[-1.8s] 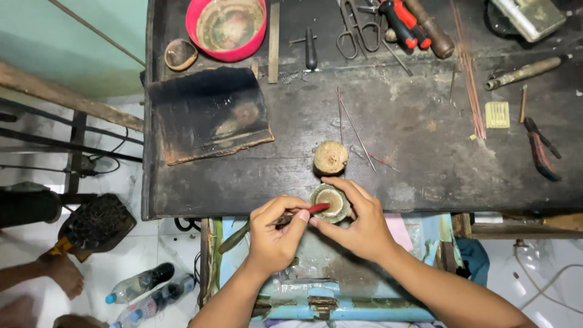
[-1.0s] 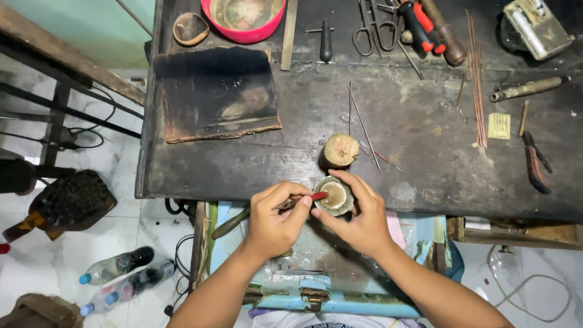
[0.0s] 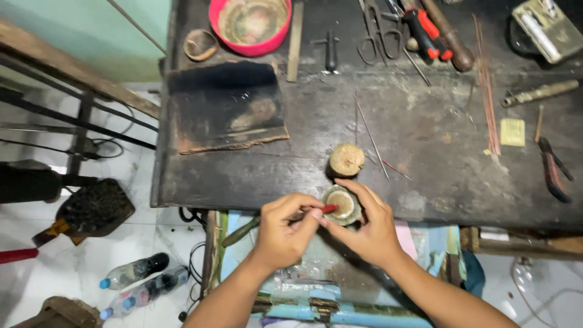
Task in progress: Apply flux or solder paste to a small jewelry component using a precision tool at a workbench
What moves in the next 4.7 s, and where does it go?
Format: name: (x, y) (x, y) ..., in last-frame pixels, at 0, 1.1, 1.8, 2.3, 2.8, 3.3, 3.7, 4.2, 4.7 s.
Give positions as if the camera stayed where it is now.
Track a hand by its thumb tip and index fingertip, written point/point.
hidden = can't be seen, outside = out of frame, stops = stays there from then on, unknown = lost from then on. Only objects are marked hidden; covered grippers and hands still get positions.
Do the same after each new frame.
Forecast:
small red-handled pliers: (305, 213) (271, 187) (271, 187) (271, 187) (271, 187) (273, 182) (265, 166) (273, 190) (299, 209)
left hand: (316, 209)/(323, 208) (191, 241)/(191, 241) (199, 233)/(201, 229) (195, 241)/(203, 236) (156, 254)/(162, 258) (277, 197)/(258, 186) (252, 171)/(250, 150) (270, 192)/(270, 183) (304, 210)/(303, 208)

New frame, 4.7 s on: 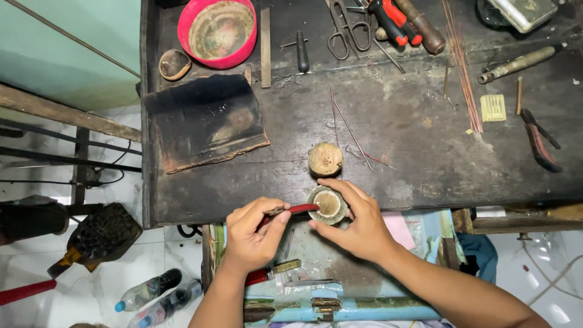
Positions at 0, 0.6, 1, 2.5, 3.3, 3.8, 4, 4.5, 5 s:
small red-handled pliers: (281, 212) (283, 212) (285, 213) (297, 209) (296, 210) (293, 208) (291, 210) (292, 208) (290, 205)
left hand: (286, 212)/(285, 211) (285, 212)/(286, 208) (288, 214)/(289, 211) (300, 209)/(304, 209) (298, 209)/(304, 208) (293, 208)/(300, 206) (292, 208)/(298, 208) (293, 209)/(300, 208) (290, 205)/(297, 203)

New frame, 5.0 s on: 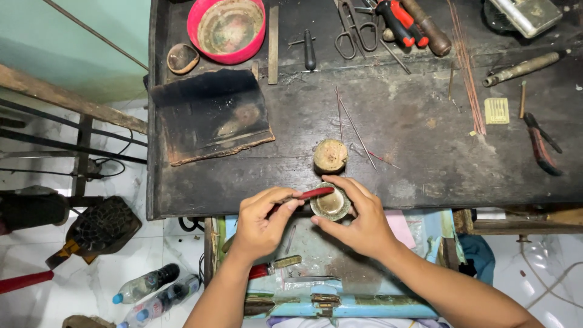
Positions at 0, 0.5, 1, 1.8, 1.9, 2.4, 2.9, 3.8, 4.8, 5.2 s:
small greenish ceramic cup: (330, 201) (330, 202) (330, 201) (330, 201) (330, 201) (329, 201) (330, 200) (330, 200) (375, 171) (369, 152)
small red-handled pliers: (295, 198) (293, 198) (294, 198) (292, 198) (301, 206) (297, 207) (293, 202) (293, 203) (236, 170) (241, 172)
left hand: (295, 198)/(302, 197) (295, 200)/(301, 198) (295, 201)/(302, 197) (292, 200)/(298, 198) (301, 206)/(308, 206) (299, 206)/(306, 204) (293, 202)/(301, 200) (293, 205)/(300, 203) (227, 168)/(233, 163) (233, 167)/(240, 162)
right hand: (315, 219)/(322, 178) (316, 219)/(323, 178) (316, 219)/(323, 178) (315, 219)/(323, 177) (316, 218)/(323, 177) (316, 219)/(324, 178) (315, 219)/(323, 178) (316, 218)/(324, 177) (361, 193)/(380, 150) (358, 172)/(380, 134)

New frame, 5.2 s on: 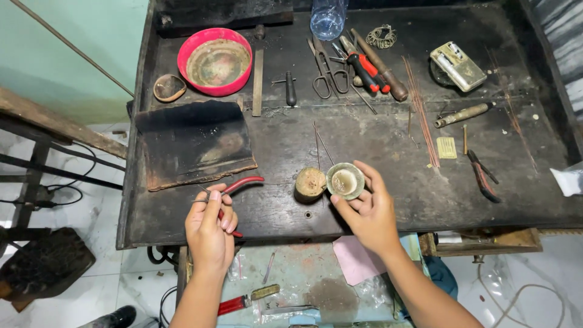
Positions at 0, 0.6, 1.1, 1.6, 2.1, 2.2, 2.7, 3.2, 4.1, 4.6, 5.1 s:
right hand: (335, 199)/(354, 166) (336, 194)/(357, 163) (333, 196)/(358, 163) (330, 196)/(359, 166) (327, 198)/(362, 171) (329, 197)/(368, 170) (326, 196)/(368, 171) (325, 199)/(366, 175) (324, 198)/(366, 173) (323, 200)/(364, 174) (326, 202)/(361, 172)

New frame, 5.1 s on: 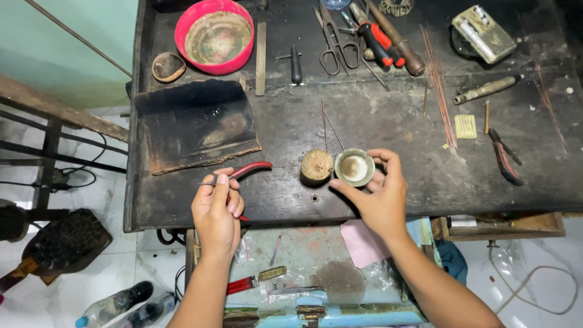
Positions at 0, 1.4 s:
small greenish ceramic cup: (354, 168) (352, 187)
right hand: (332, 186)/(370, 155) (349, 209)/(353, 155)

